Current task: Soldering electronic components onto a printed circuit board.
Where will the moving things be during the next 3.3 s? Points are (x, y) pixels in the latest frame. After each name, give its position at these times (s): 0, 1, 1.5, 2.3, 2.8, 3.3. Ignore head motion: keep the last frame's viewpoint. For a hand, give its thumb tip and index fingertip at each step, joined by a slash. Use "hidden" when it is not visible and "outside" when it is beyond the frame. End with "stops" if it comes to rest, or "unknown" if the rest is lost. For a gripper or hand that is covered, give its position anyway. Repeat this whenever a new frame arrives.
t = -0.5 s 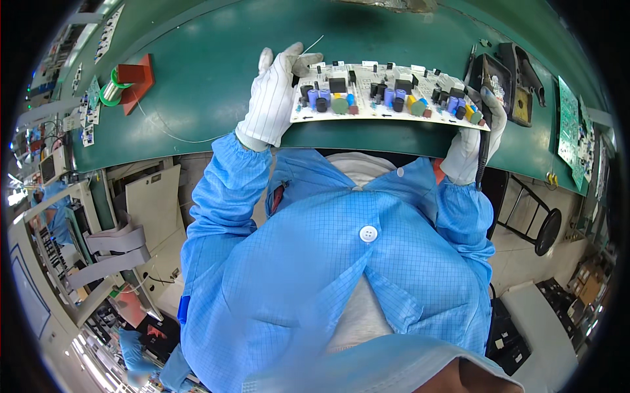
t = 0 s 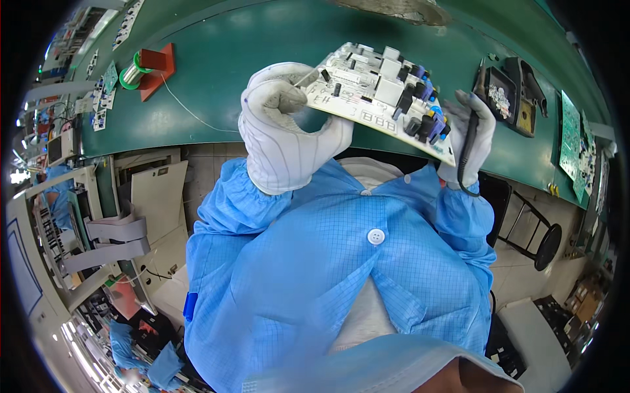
white printed circuit board with components: (384, 95) (441, 106) (437, 107) (438, 112) (436, 110) (418, 116)
thin silver solder wire: (304, 78) (322, 44) (336, 57) (452, 207) (451, 197) (348, 129)
soldering iron with black cord: (472, 118) (433, 66) (429, 65) (430, 69) (429, 68) (434, 73)
left hand: (348, 103)/(295, 80) (356, 89)/(310, 64) (368, 93)/(327, 68) (426, 165)/(462, 150) (420, 167)/(423, 163) (344, 109)/(336, 105)
right hand: (444, 108)/(470, 96) (424, 106)/(434, 93) (420, 109)/(428, 91) (447, 110)/(437, 89) (455, 109)/(442, 88) (445, 89)/(429, 74)

